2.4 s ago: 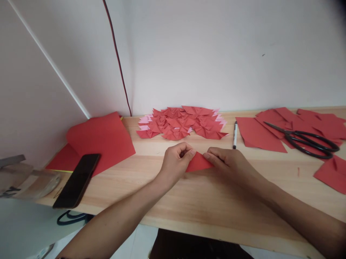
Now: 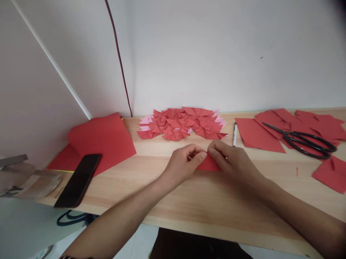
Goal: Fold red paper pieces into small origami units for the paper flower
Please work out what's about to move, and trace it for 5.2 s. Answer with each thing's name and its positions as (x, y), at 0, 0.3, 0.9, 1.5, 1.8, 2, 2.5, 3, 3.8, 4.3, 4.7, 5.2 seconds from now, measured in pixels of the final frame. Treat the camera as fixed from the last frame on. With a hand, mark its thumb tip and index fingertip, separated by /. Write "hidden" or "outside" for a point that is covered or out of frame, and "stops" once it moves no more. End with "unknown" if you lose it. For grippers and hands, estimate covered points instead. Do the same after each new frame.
folded red paper triangle: (209, 164) (207, 169) (208, 166) (212, 160) (212, 158) (212, 157) (206, 172) (206, 174) (207, 174) (209, 161) (210, 159) (206, 167)
left hand: (204, 153)/(204, 159) (204, 158)/(199, 166) (206, 157)/(197, 167) (204, 158)/(193, 167) (201, 159)/(191, 168) (201, 157)/(191, 165) (202, 161)/(195, 169) (201, 162)/(195, 170) (200, 164)/(195, 171) (196, 160)/(193, 168) (194, 159)/(191, 169) (203, 158)/(200, 166)
right hand: (211, 150)/(215, 158) (206, 154)/(213, 164) (207, 151)/(214, 161) (212, 146)/(217, 156) (213, 146)/(218, 156) (214, 146)/(220, 156) (204, 156)/(213, 166) (208, 161)/(211, 168) (209, 160)/(209, 166) (211, 149)/(215, 157) (214, 147)/(216, 154) (206, 154)/(210, 162)

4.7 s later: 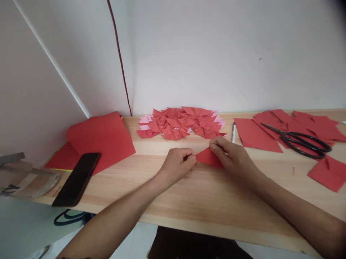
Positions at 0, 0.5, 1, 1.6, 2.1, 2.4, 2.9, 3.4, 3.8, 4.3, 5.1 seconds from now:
folded red paper triangle: (209, 158) (205, 165) (208, 160) (209, 160) (206, 167) (204, 167) (202, 166) (197, 161) (196, 160) (195, 159) (204, 166)
left hand: (193, 158)/(191, 168) (202, 157)/(200, 165) (200, 155)/(188, 165) (203, 156)/(187, 166) (203, 158)/(202, 164) (201, 156)/(199, 163) (199, 154)/(198, 162) (194, 150)/(193, 158) (193, 149)/(192, 157) (192, 148)/(191, 157) (200, 155)/(201, 161)
right hand: (213, 146)/(215, 154) (205, 153)/(209, 161) (210, 148)/(213, 155) (209, 147)/(215, 156) (204, 153)/(214, 164) (204, 154)/(209, 164) (203, 154)/(214, 164) (203, 156)/(208, 163) (203, 156)/(216, 165) (204, 157)/(219, 165) (202, 155)/(215, 165)

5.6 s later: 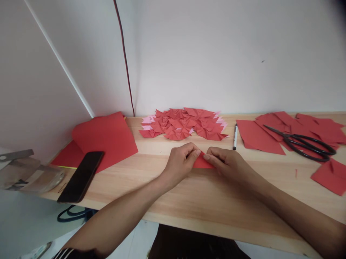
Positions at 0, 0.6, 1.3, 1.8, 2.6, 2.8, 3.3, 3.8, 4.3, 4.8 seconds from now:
folded red paper triangle: (202, 162) (197, 157) (206, 167) (211, 158) (213, 155) (213, 156) (205, 168) (209, 162) (211, 155) (208, 166)
left hand: (199, 151)/(198, 159) (194, 147)/(193, 155) (204, 154)/(195, 164) (200, 153)/(194, 162) (200, 155)/(194, 163) (198, 155)/(192, 163) (202, 158)/(199, 165) (197, 160)/(195, 166) (192, 158)/(190, 164) (204, 158)/(201, 165)
right hand: (204, 155)/(217, 164) (206, 156)/(215, 167) (207, 156)/(208, 163) (213, 147)/(216, 156) (215, 145)/(222, 155) (216, 145)/(222, 155) (205, 155)/(211, 165) (209, 152)/(215, 162) (215, 144)/(222, 155) (208, 152)/(214, 162)

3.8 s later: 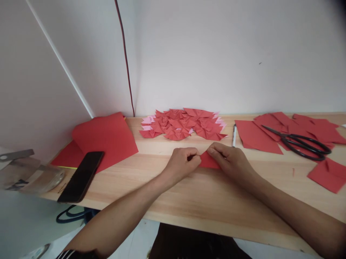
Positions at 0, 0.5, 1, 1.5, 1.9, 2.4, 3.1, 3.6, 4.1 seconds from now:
folded red paper triangle: (209, 161) (211, 154) (208, 165) (209, 169) (203, 165) (196, 158) (202, 164) (197, 158) (194, 158)
left hand: (197, 159)/(195, 166) (192, 157)/(190, 164) (204, 158)/(201, 164) (203, 158)/(199, 166) (202, 153)/(199, 161) (193, 147)/(189, 156) (199, 152)/(195, 160) (193, 148)/(190, 157) (193, 147)/(186, 156)
right hand: (209, 151)/(214, 161) (215, 144)/(221, 155) (208, 152)/(213, 161) (206, 152)/(215, 163) (204, 154)/(211, 164) (204, 155)/(216, 167) (205, 155)/(211, 164) (205, 155)/(216, 167) (206, 155)/(220, 169)

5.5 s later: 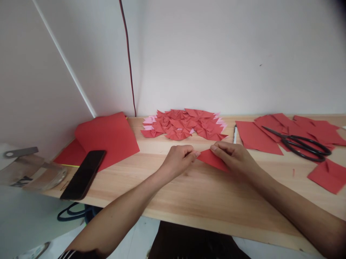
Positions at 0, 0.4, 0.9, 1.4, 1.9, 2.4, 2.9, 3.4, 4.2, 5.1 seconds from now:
folded red paper triangle: (212, 160) (213, 159) (208, 171) (212, 157) (209, 165) (202, 165) (196, 156) (206, 161) (214, 158) (216, 157)
left hand: (199, 153)/(188, 161) (198, 154)/(191, 163) (201, 160)/(197, 166) (195, 156)/(193, 163) (203, 156)/(200, 163) (201, 152)/(199, 161) (192, 145)/(187, 154) (202, 153)/(193, 161) stops
right hand: (211, 147)/(224, 159) (213, 146)/(225, 157) (205, 157)/(216, 167) (214, 147)/(227, 158) (208, 152)/(218, 162) (204, 156)/(215, 166) (206, 155)/(222, 168) (208, 152)/(212, 160) (216, 145)/(208, 148) (219, 147)/(207, 145)

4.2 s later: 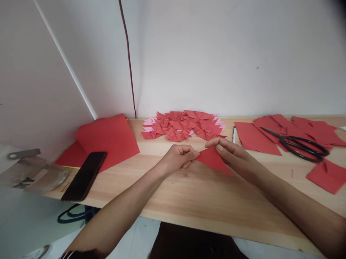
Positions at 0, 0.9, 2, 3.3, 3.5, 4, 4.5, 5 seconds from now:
folded red paper triangle: (213, 159) (215, 158) (218, 153) (199, 151) (198, 154) (200, 156) stops
left hand: (201, 153)/(192, 161) (200, 152)/(195, 162) (208, 156)/(206, 164) (201, 157)/(192, 144) (198, 160)/(188, 143) (191, 161)/(195, 162) (201, 162)/(198, 165) (196, 166)/(200, 166)
right hand: (215, 146)/(207, 149) (218, 148)/(207, 146) (217, 154)/(217, 154) (207, 162)/(200, 162) (208, 163)/(202, 167) (209, 164)/(204, 168) (207, 158)/(209, 162) (207, 158)/(210, 161)

